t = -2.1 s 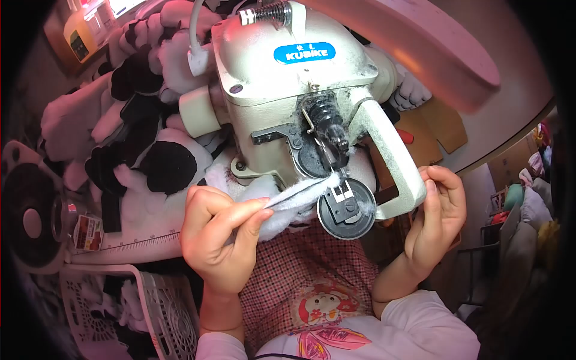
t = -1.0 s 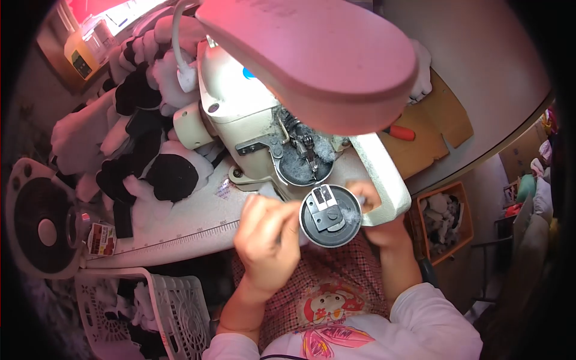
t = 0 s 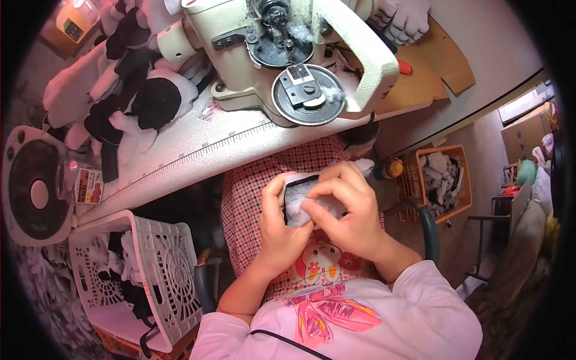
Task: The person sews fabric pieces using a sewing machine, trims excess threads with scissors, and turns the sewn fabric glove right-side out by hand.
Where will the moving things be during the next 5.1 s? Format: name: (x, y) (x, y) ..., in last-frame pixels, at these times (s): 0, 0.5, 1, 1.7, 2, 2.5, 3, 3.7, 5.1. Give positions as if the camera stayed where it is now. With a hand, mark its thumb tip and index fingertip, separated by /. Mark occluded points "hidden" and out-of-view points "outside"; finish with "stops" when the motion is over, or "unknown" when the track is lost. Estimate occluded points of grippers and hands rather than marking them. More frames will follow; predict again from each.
white fabric glove with dark seams: (306, 198) (310, 191) (298, 191) (288, 186) (282, 189) (289, 191) (292, 193) (284, 203) (302, 219)
left hand: (320, 206)/(286, 172) (284, 187)/(276, 178) (275, 193)/(264, 186) (263, 194)/(250, 186) (258, 192)/(246, 184) (297, 199)/(299, 175) (301, 206)/(296, 178) (271, 204)/(260, 194) (267, 234)/(269, 208)
right hand: (306, 210)/(317, 195) (454, 153)/(443, 164) (366, 203)/(366, 191) (381, 157)/(377, 162) (419, 144)/(413, 144) (396, 162)/(402, 146) (345, 189)/(344, 186) (291, 203)/(294, 181) (328, 220)/(318, 201)

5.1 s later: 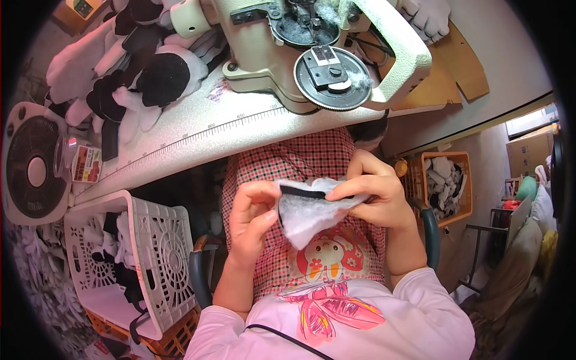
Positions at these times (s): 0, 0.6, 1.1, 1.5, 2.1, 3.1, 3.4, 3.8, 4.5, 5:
white fabric glove with dark seams: (311, 211) (311, 209) (314, 212) (313, 221) (316, 224) (308, 178) (301, 127) (289, 65) (306, 58) (360, 65)
left hand: (272, 225)/(276, 197) (292, 199)/(286, 196) (293, 203)/(291, 196) (291, 206)/(295, 194) (302, 222)/(299, 211) (312, 187)/(295, 181) (315, 107)/(308, 98) (294, 66)/(276, 64) (299, 68)/(288, 63) (325, 79)/(307, 69)
right hand: (336, 214)/(329, 194) (324, 224)/(325, 187) (326, 213)/(324, 199) (319, 219)/(315, 199) (320, 214)/(323, 201) (326, 190)/(332, 175) (344, 108)/(349, 93) (338, 78)/(335, 57) (343, 55)/(343, 41) (369, 55)/(368, 40)

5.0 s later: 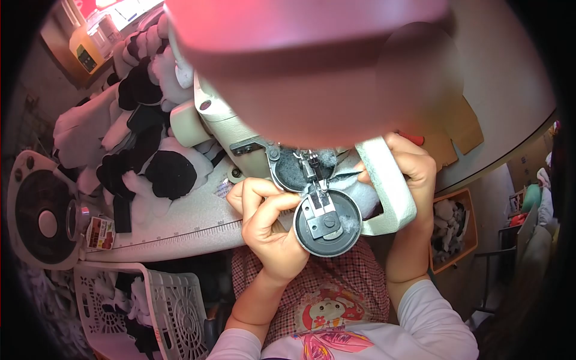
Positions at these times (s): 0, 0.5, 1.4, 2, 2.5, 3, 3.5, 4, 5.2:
white fabric glove with dark seams: (353, 191) (351, 192) (288, 221) (280, 218) (279, 226) (288, 232) (293, 236) (320, 262) (318, 298)
left hand: (321, 206)/(305, 200) (318, 206)/(303, 198) (283, 212)/(273, 195) (275, 201)/(267, 194) (275, 200)/(266, 197) (291, 202)/(276, 196) (290, 199)/(282, 193) (288, 249)/(280, 245) (316, 301)/(300, 291)
right hand: (362, 175)/(362, 164) (356, 203)/(361, 183) (313, 205)/(315, 190) (304, 206)/(301, 191) (306, 208)/(306, 194) (310, 201)/(315, 187) (329, 191)/(323, 174) (337, 240)/(338, 233) (350, 284)/(357, 279)

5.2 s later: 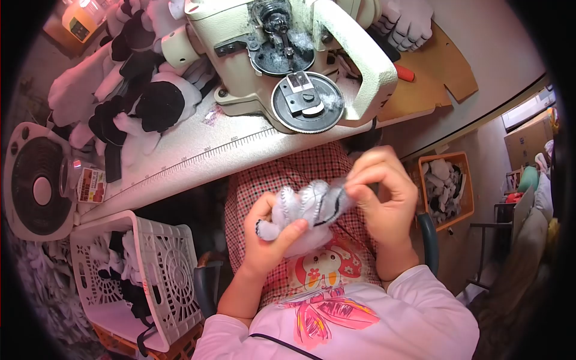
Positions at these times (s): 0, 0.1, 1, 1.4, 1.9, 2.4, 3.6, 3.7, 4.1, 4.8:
white fabric glove with dark seams: (306, 214) (305, 209) (300, 214) (286, 208) (289, 210) (295, 209) (304, 224) (305, 226) (280, 253) (259, 249)
red-handled thread snips: hidden hidden hidden (370, 185) (381, 164) (409, 163) (467, 156) (473, 155) (457, 153) (302, 241)
left hand: (305, 222)/(287, 211) (301, 219)/(285, 210) (281, 207)/(280, 184) (273, 207)/(267, 181) (253, 204)/(261, 176) (264, 203)/(260, 195) (283, 218)/(267, 217) (279, 219)/(267, 209) (255, 217)/(280, 209) (267, 204)/(274, 217)
right hand: (341, 191)/(349, 187) (349, 203)/(358, 192) (370, 133)/(365, 132) (369, 172)/(367, 174) (389, 163)/(383, 158) (403, 160)/(404, 148) unknown

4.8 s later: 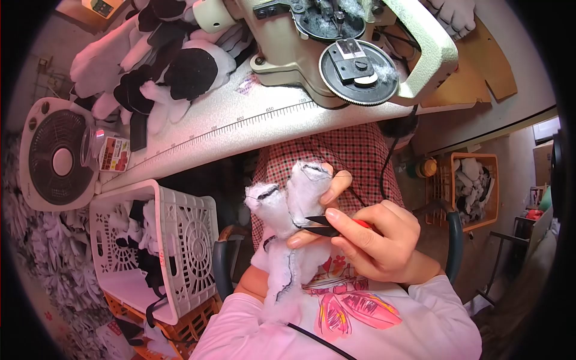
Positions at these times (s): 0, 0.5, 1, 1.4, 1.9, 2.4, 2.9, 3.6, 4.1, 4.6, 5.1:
white fabric glove with dark seams: (288, 229) (287, 233) (315, 246) (335, 219) (331, 215) (340, 227) (337, 213) (338, 215) (338, 216) (340, 208) (342, 203)
red-handled thread snips: (337, 226) (348, 233) (385, 216) (443, 202) (402, 201) (383, 207) (384, 223) (369, 217) (378, 211) (388, 206) (412, 179)
left hand: (303, 181)/(309, 196) (299, 186)/(306, 197) (313, 220)/(326, 202) (344, 224)/(318, 204) (339, 221)/(303, 213) (340, 238)/(308, 220) (344, 227)/(313, 224) (353, 227)/(317, 218) (351, 224)/(323, 224) (352, 221)/(320, 212) (350, 198)/(328, 187)
right hand: (334, 241)/(331, 216) (341, 251)/(339, 215) (351, 226)/(355, 190) (403, 206)/(405, 201) (391, 212)/(393, 175) (376, 221)/(376, 186) (380, 236)/(383, 204) (375, 229)/(371, 206) (378, 224)/(382, 191) (370, 209)/(377, 194) (385, 183)/(394, 164)

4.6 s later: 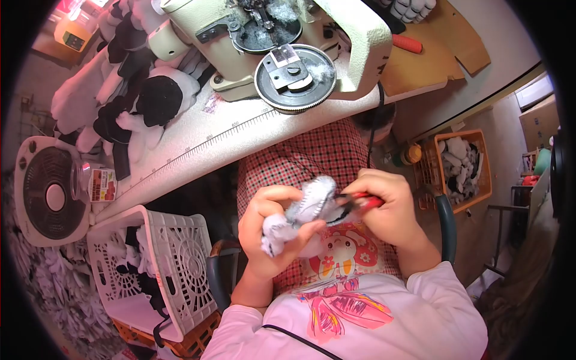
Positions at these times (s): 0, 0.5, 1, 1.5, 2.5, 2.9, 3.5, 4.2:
white fabric glove with dark seams: (306, 211) (313, 205) (311, 206) (309, 207) (319, 221) (318, 226) (321, 220) (323, 191)
red-handled thread snips: (357, 202) (382, 171) (403, 139) (385, 141) hidden hidden hidden hidden
left hand: (322, 222)/(286, 217) (320, 199)/(297, 191) (316, 204)/(297, 196) (308, 193)/(298, 181) (289, 172)/(283, 185) (307, 182)/(298, 184) (303, 164)/(302, 176) (270, 202)/(260, 183)
right hand: (339, 207)/(345, 192) (354, 180)/(361, 159) (380, 135)/(379, 138) (368, 151)/(369, 153) (312, 204)/(308, 167) (315, 214)/(305, 162) (316, 219)/(316, 160) (347, 181)/(345, 176)

